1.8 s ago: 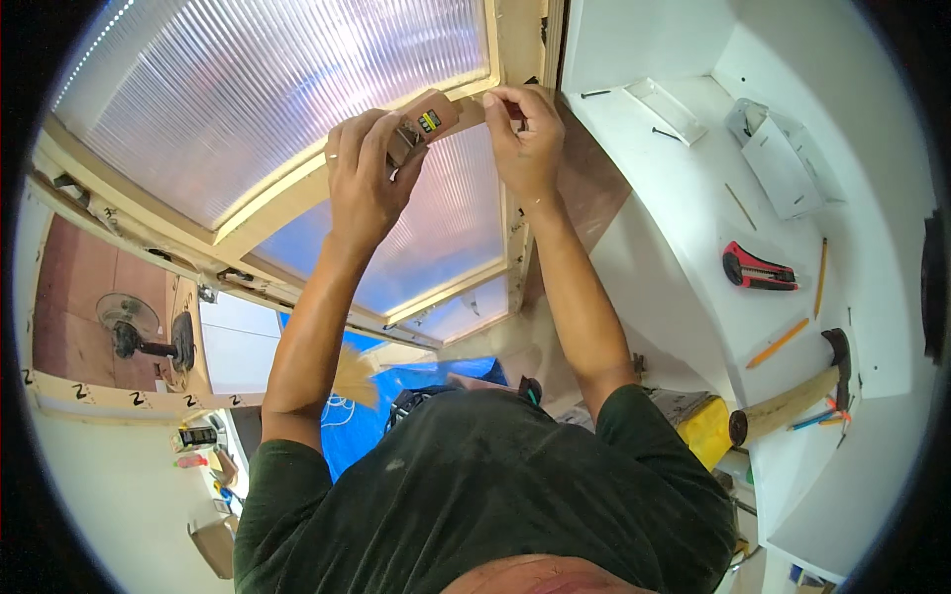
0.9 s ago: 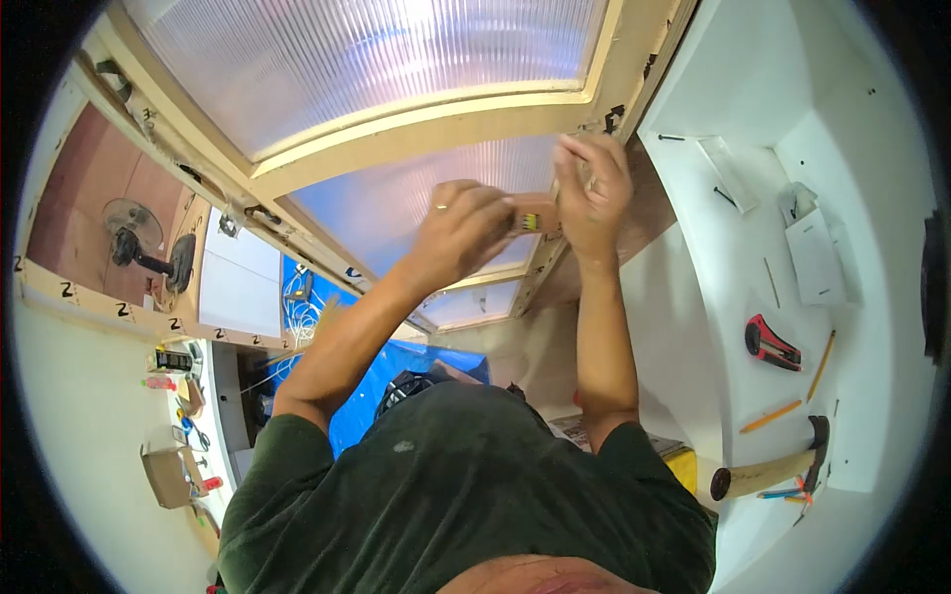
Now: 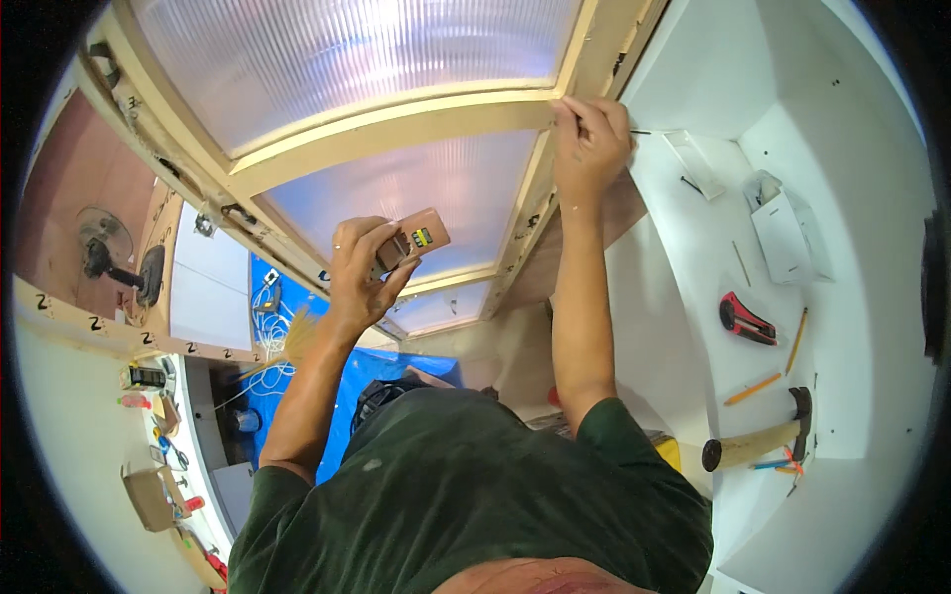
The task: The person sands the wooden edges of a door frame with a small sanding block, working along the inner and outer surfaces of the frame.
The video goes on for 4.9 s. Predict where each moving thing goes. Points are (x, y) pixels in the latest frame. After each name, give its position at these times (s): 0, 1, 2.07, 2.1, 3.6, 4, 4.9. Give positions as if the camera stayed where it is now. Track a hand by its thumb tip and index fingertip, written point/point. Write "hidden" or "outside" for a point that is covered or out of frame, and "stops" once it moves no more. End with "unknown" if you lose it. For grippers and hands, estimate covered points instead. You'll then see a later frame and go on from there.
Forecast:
small wooden block plane (sanding block) with yellow label: (412, 239) (486, 172) (603, 24) (598, 22) (532, 191) (601, 29) (581, 85)
left hand: (412, 262)/(397, 224) (493, 195)/(469, 156) (618, 7)/(627, 10) (614, 5)/(623, 8) (513, 189)/(536, 182) (572, 10)/(595, 10) (590, 66)/(594, 61)
right hand: (555, 105)/(565, 103) (585, 96)/(589, 102) (553, 31)/(608, 26) (550, 32)/(606, 27) (481, 199)/(520, 180) (556, 68)/(604, 49) (545, 86)/(587, 89)

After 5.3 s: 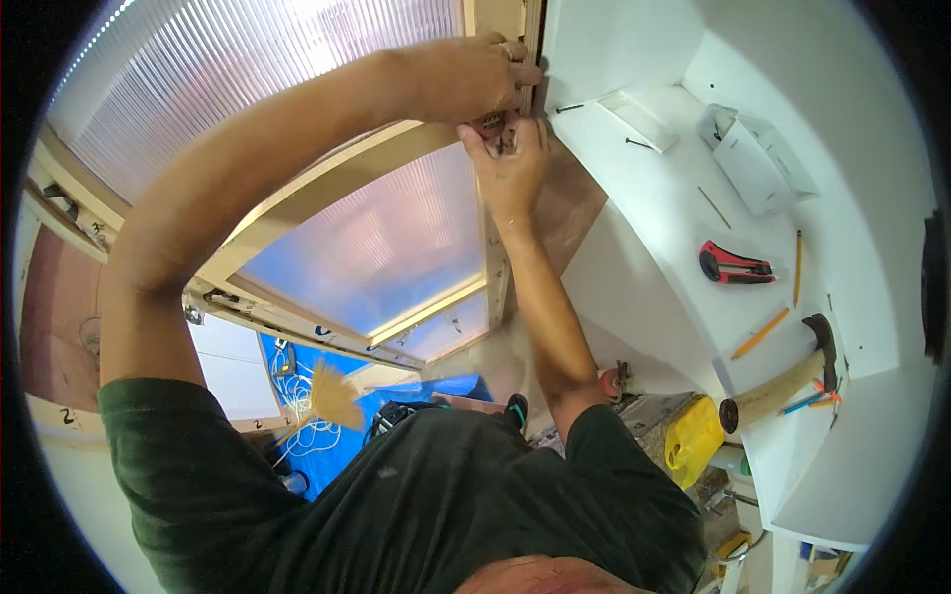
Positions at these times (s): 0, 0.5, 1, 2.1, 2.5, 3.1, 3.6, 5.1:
small wooden block plane (sanding block) with yellow label: (490, 119) (452, 323) (410, 369) (416, 380) (418, 383) (410, 380) (405, 380) (393, 316)
left hand: (493, 111)/(500, 106) (443, 328)/(446, 309) (406, 383)/(399, 364) (412, 389)/(407, 374) (414, 392)/(407, 378) (408, 387)/(401, 379) (405, 389)/(400, 374) (401, 335)/(384, 307)
right hand: (464, 130)/(501, 124) (480, 260)/(478, 231) (495, 155)/(494, 97) (493, 172)/(494, 120) (474, 179)/(496, 116) (494, 167)/(517, 106) (510, 115)/(524, 103) (468, 152)/(457, 112)

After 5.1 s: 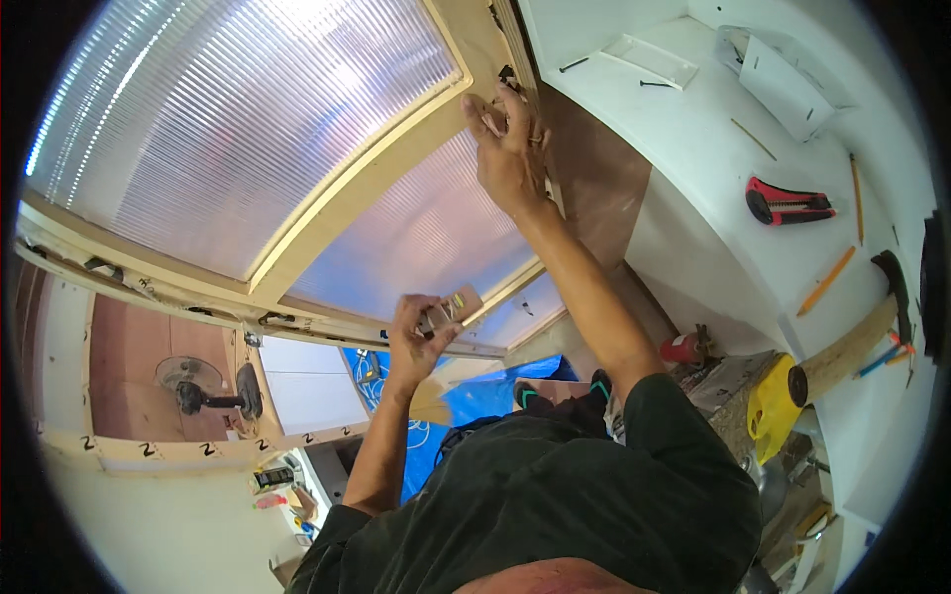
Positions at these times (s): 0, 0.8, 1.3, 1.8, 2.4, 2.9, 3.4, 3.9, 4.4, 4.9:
small wooden block plane (sanding block) with yellow label: (447, 310) (445, 119) (471, 102) (510, 156) (450, 118) (465, 104) (470, 96) (497, 81) (472, 156) (455, 111)
left hand: (458, 328)/(437, 303) (450, 141)/(426, 110) (468, 122)/(456, 94) (494, 170)/(495, 146) (453, 140)/(430, 112) (461, 130)/(444, 101) (465, 128)/(450, 101) (485, 109)/(478, 81) (467, 183)/(454, 158) (453, 133)/(432, 106)
right hand: (487, 134)/(459, 98) (455, 128)/(479, 98) (479, 112)/(499, 87) (510, 150)/(533, 128) (453, 118)/(473, 88) (468, 112)/(488, 82) (475, 112)/(494, 83) (503, 93)/(520, 65) (480, 163)/(502, 119) (460, 121)/(516, 67)

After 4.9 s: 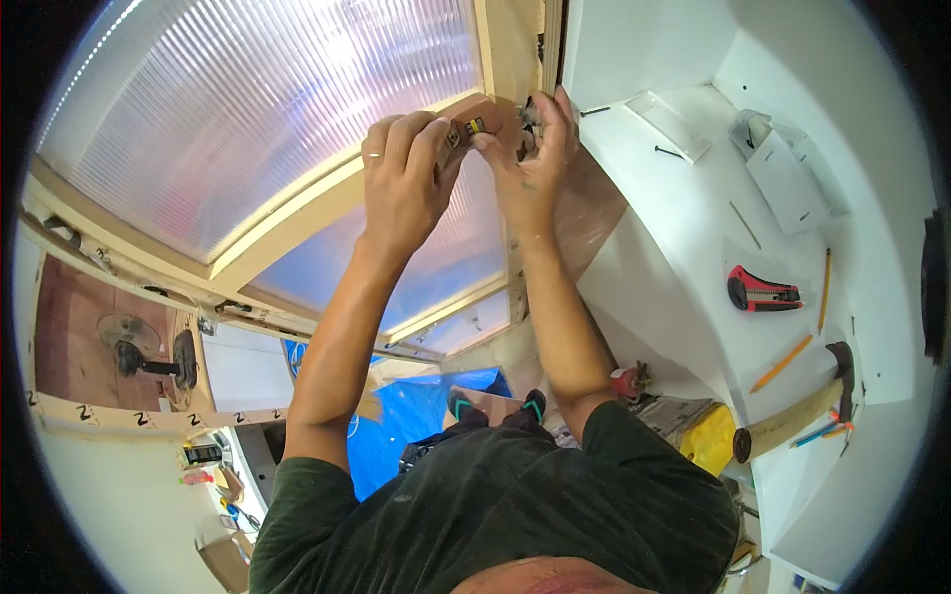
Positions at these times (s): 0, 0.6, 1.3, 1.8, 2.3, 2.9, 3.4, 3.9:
small wooden block plane (sanding block) with yellow label: (467, 128) (504, 116) (462, 308) (440, 365) (449, 370) (433, 375) (440, 376) (424, 329)
left hand: (458, 150)/(447, 119) (478, 138)/(486, 111) (460, 323)/(463, 300) (436, 382)/(432, 358) (444, 386)/(442, 362) (425, 389)/(425, 365) (434, 389)/(434, 368) (431, 343)/(425, 322)
right hand: (470, 140)/(539, 96) (503, 134)/(530, 109) (543, 204)/(540, 186) (546, 93)/(548, 101) (510, 89)/(530, 92) (521, 151)/(519, 96) (520, 148)/(528, 82) (510, 73)/(526, 41)

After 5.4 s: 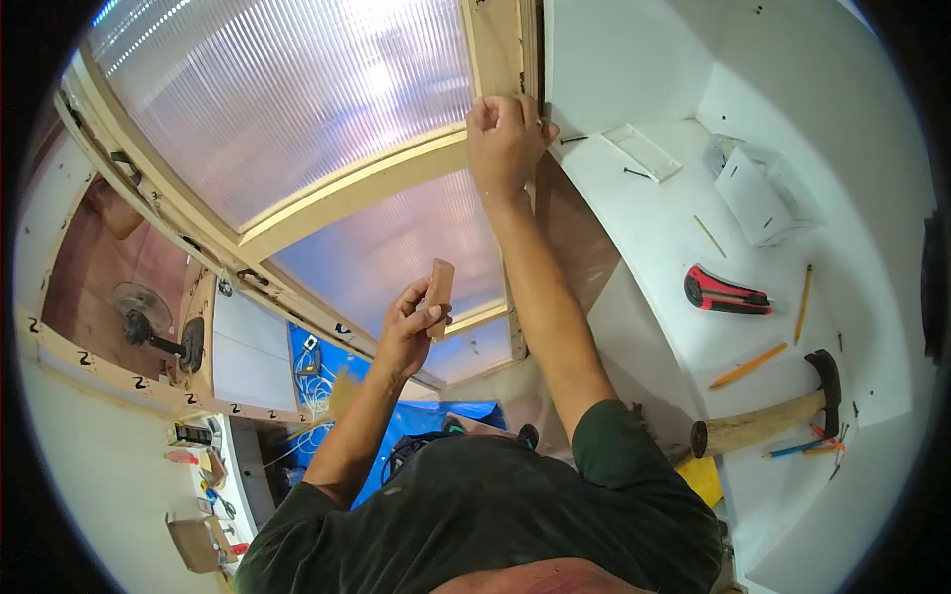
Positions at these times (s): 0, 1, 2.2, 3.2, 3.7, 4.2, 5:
small wooden block plane (sanding block) with yellow label: (438, 296) (429, 101) (473, 69) (488, 67) (554, 123) (530, 110) (525, 102)
left hand: (434, 312)/(436, 279) (454, 121)/(407, 85) (494, 86)/(448, 44) (504, 113)/(454, 48) (358, 294)/(360, 273) (353, 293)/(358, 279) (375, 303)/(380, 293)
right hand: (478, 107)/(484, 105) (487, 19)/(492, 23) (499, 17)/(505, 15) (472, 93)/(501, 66) (519, 133)/(559, 127) (497, 119)/(557, 95) (504, 108)/(548, 80)

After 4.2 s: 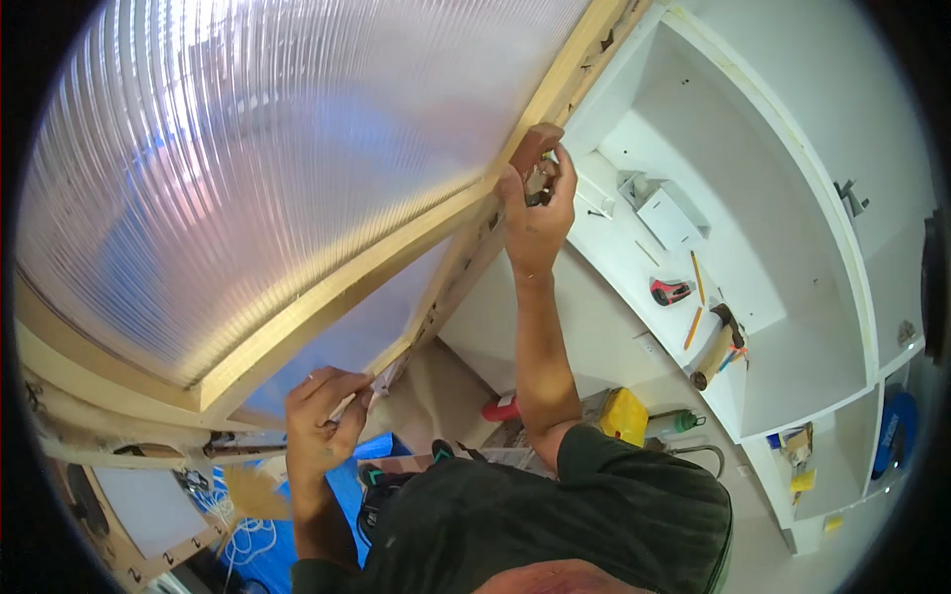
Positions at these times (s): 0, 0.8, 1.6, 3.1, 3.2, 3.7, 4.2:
small wooden block plane (sanding block) with yellow label: (533, 163) (539, 158) (645, 119) hidden hidden hidden outside
left hand: (358, 398)/(364, 380) (381, 399)/(387, 385) (577, 137)/(667, 103) unknown
right hand: (503, 170)/(555, 150) (516, 161)/(564, 140) (653, 127)/(640, 84) unknown

